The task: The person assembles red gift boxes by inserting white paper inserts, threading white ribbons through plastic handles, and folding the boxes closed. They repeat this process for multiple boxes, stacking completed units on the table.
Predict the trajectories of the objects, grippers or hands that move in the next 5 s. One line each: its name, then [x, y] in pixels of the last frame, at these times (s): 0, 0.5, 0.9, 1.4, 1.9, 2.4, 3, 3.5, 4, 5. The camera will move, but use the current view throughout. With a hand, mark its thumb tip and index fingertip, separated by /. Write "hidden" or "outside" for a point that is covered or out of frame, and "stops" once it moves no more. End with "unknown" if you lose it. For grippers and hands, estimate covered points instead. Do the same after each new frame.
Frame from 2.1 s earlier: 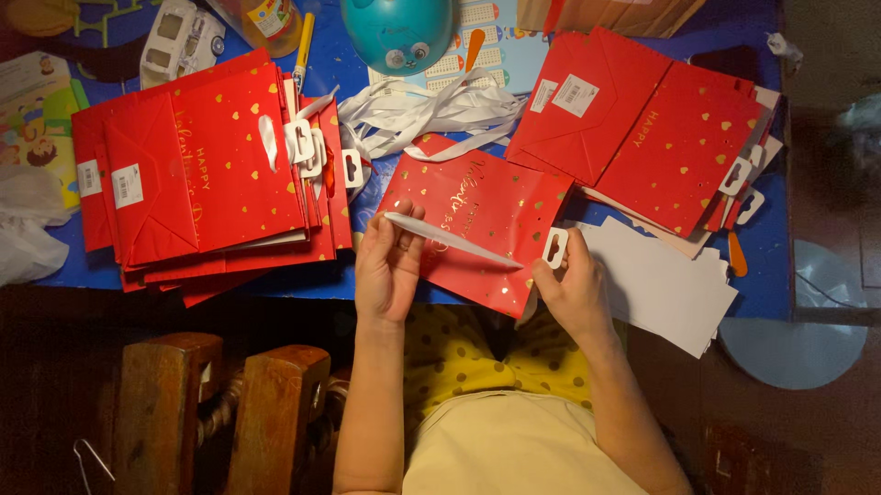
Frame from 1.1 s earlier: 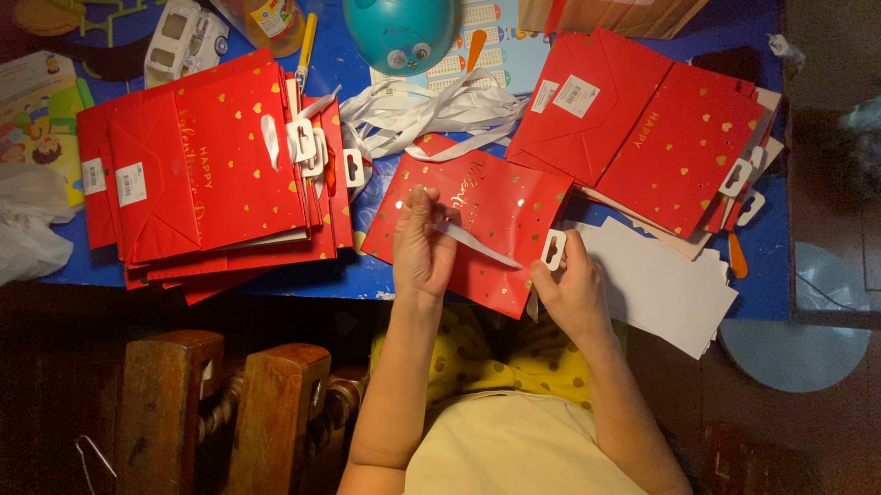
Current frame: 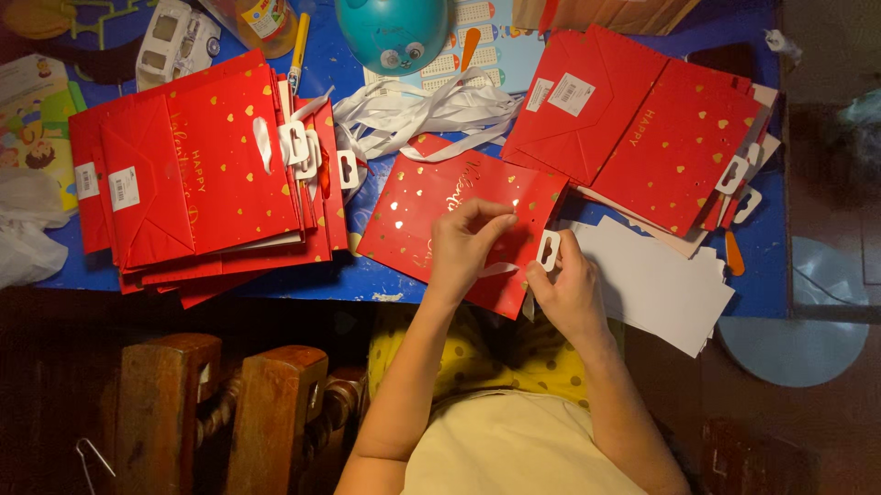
red Valentine gift bag with ribbon handles: [463, 224] [462, 224] [462, 224] [459, 222] [463, 224] [463, 224] [463, 228] [470, 213] [502, 244] [529, 197]
white ribbon: [496, 267] [510, 264] [504, 256] [496, 247] [479, 235] [567, 220] [524, 256] [499, 243] [479, 222] [595, 166]
left hand: [506, 220]/[510, 216] [512, 232]/[524, 218] [524, 225]/[525, 211] [500, 202]/[515, 204] [485, 191]/[489, 180] [502, 200]/[505, 193] [508, 270]/[507, 258] [476, 287]/[482, 262] [441, 251]/[448, 235] [429, 219]/[421, 184]
right hand: [532, 261]/[544, 246] [530, 263]/[543, 246] [530, 263]/[542, 257] [543, 233]/[541, 217] [561, 221]/[560, 222] [654, 214]/[646, 199] [551, 291]/[536, 293] [517, 319]/[493, 298] [548, 348]/[589, 294] [634, 232]/[639, 213]

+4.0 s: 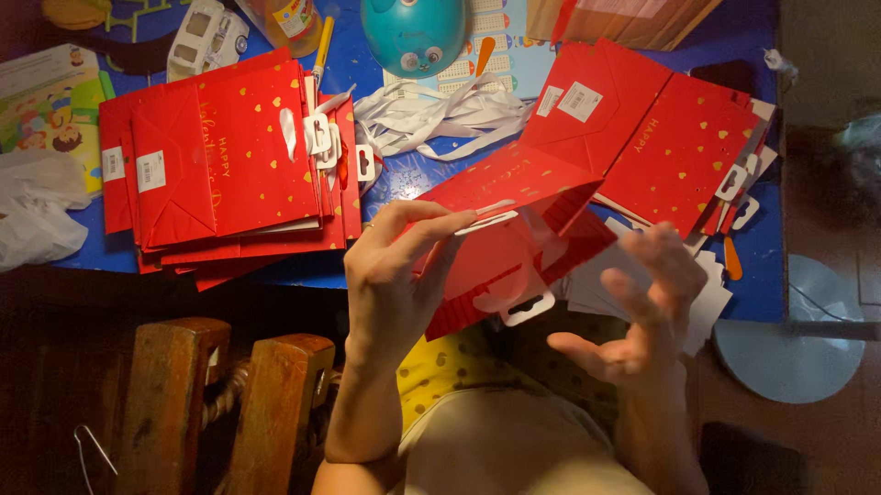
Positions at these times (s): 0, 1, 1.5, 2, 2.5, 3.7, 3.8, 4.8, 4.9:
red Valentine gift bag with ribbon handles: [512, 234] [537, 195] [520, 183] [525, 176] [517, 176] stops
white ribbon: [493, 209] [602, 165] [569, 130] stops
left hand: [459, 230]/[468, 213] [445, 206]/[439, 173] [499, 221]/[479, 179] [388, 53]/[374, 41] [376, 24]/[368, 7] [380, 27]/[368, 16] [378, 25]/[366, 15] [373, 13]/[354, 18] [373, 20]/[346, 23]
right hand: [556, 326]/[596, 273] [638, 229]/[643, 211] [518, 221]/[521, 189] [494, 212]/[491, 196] [491, 206]/[487, 189] outside outside outside [336, 1]/[339, 2]

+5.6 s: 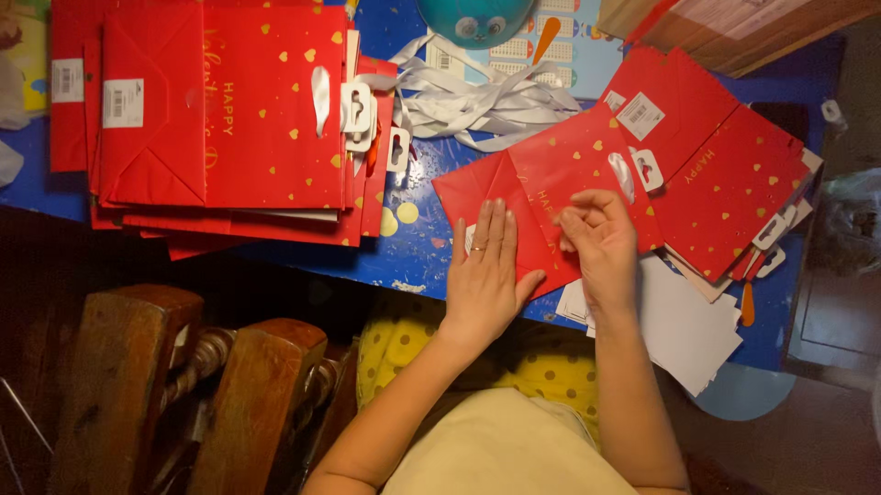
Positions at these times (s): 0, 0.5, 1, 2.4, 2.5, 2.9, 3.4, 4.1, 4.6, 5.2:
red Valentine gift bag with ribbon handles: [548, 203] [548, 203] [548, 203] [548, 203] [548, 203] [548, 200] [565, 203] [311, 73] [218, 128] [218, 128]
white ribbon: [621, 176] [621, 176] [621, 176] [621, 176] [621, 176] [621, 176] [638, 177] [474, 140] [314, 104] [314, 104]
left hand: [542, 276]/[507, 213] [535, 283]/[503, 220] [535, 274]/[516, 221] [543, 276]/[538, 231] [544, 273]/[536, 223] [562, 263]/[528, 201] [550, 254]/[527, 199] [437, 251]/[410, 224] [336, 182]/[277, 146] [457, 232]/[452, 182]
right hand: [567, 214]/[580, 199] [555, 218]/[567, 190] [555, 223]/[559, 192] [563, 229]/[561, 212] [563, 227]/[561, 212] [610, 227]/[614, 207] [651, 228]/[666, 214] [475, 153]/[465, 137] [364, 196]/[375, 124] [462, 227]/[464, 171]

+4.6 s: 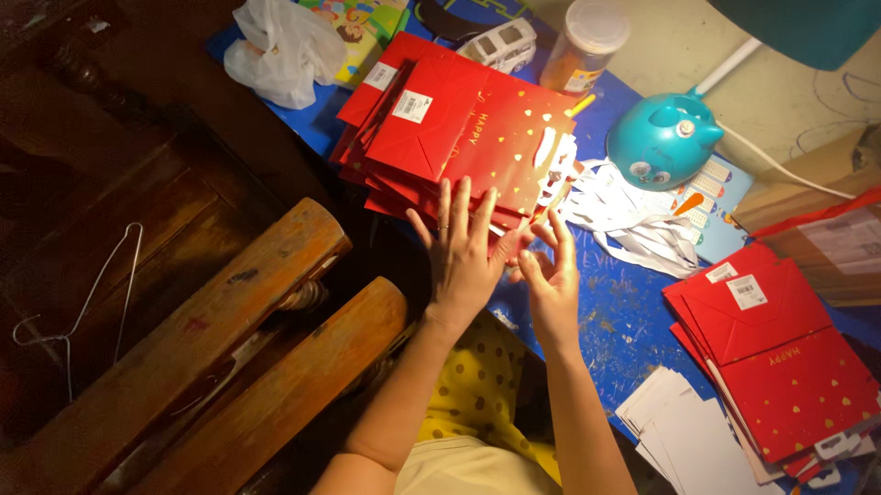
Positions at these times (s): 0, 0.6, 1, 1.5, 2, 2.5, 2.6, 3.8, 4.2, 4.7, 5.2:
red Valentine gift bag without ribbon: [780, 355] [780, 355] [780, 355] [780, 355] [780, 355] [760, 392] [758, 391] [759, 379] [755, 377] [756, 385] [759, 377]
stack of flat red gift bags: [778, 366] [778, 366] [778, 366] [778, 366] [778, 366] [778, 366] [778, 366] [747, 391] [753, 396] [806, 445] [801, 436]
left hand: [516, 235]/[490, 194] [577, 315]/[599, 277] [661, 386]/[697, 354] [718, 427]/[758, 395] [736, 474]/[793, 438] [735, 475]/[781, 453] [735, 465]/[783, 451] outside/[814, 441] [834, 483]/[803, 419] [793, 423]/[785, 421] [778, 432]/[773, 428]
right hand: [523, 255]/[554, 213] [574, 316]/[598, 277] [671, 385]/[702, 357] [731, 433]/[757, 417] outside [791, 484]/[838, 494] [798, 487]/outside [842, 424]/[871, 427] [840, 433]/[872, 432] [844, 478]/[833, 452] [836, 492]/[848, 487]

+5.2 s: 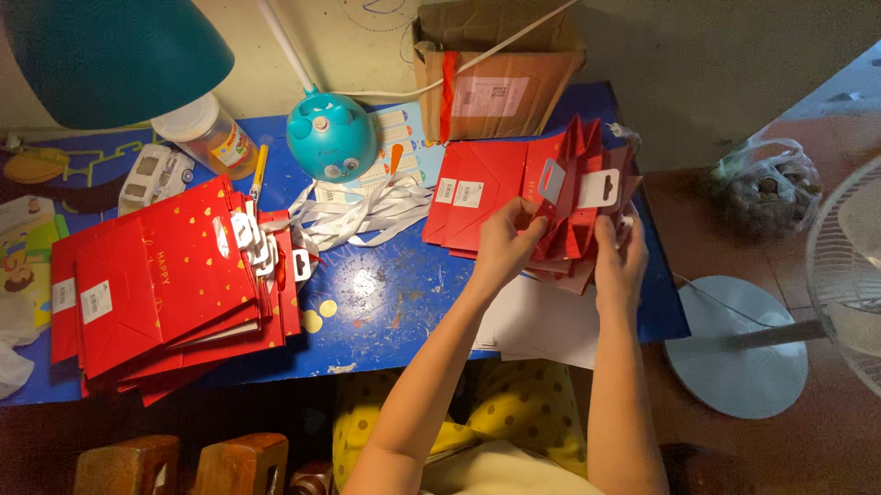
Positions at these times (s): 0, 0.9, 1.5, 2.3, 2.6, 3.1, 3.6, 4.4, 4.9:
red Valentine gift bag without ribbon: [509, 197] [424, 241] [365, 250] [322, 351] [305, 352] [317, 334] [363, 342] [359, 325] [334, 295]
white paper insert: [548, 323] [548, 323] [548, 323] [548, 323] [548, 323] [548, 323] [494, 316] [457, 169] outside
stack of flat red gift bags: [564, 206] [513, 201] stops
left hand: [542, 220]/[541, 220] [406, 247]/[408, 239] [317, 277]/[314, 268] [272, 328]/[263, 320] [266, 358]/[255, 346] [267, 337]/[260, 318] [286, 317]/[276, 305] [295, 275]/[287, 269] [287, 233]/[287, 226]
right hand: [601, 221]/[613, 208] [484, 268]/[488, 240] [355, 295]/[360, 283] [484, 246]/[469, 255] [409, 205]/[410, 204] [438, 226]/[442, 224] [521, 331]/[521, 284] [594, 231]/[599, 218] [378, 279]/[367, 266]

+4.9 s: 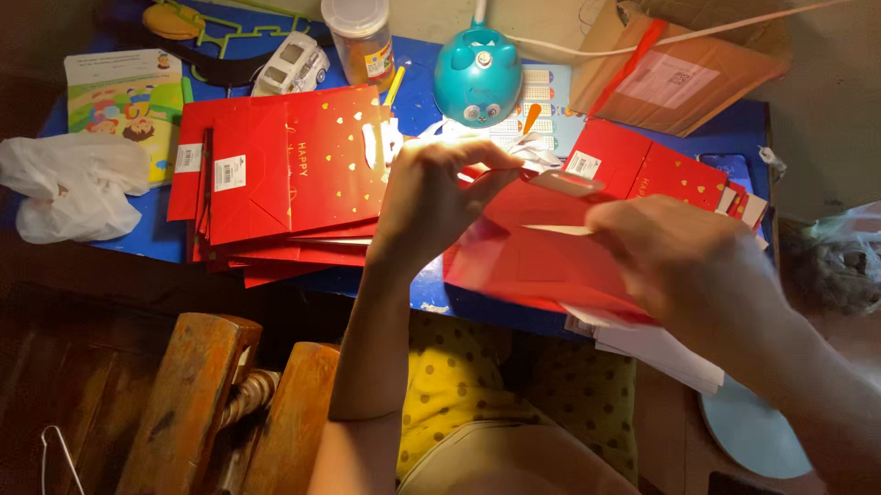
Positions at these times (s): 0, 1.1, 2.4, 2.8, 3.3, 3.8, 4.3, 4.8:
red Valentine gift bag without ribbon: [551, 247] [552, 303] [562, 221] [568, 229] [569, 228] [557, 285] [530, 299] [524, 297]
white paper insert: [571, 241] [570, 284] hidden hidden hidden hidden hidden hidden
left hand: [518, 171]/[515, 165] [511, 236]/[512, 232] [522, 287]/[421, 165] [519, 261]/[441, 178] [509, 253]/[465, 192] [512, 380]/[502, 306] [472, 263]/[445, 223] [476, 292]/[479, 269]
right hand: [604, 245]/[601, 229] [507, 286]/[506, 275] [696, 301]/[763, 205] [645, 261]/[692, 195] [634, 245]/[651, 202] [705, 258]/[622, 239] [594, 245]/[609, 198] [591, 272]/[557, 245]

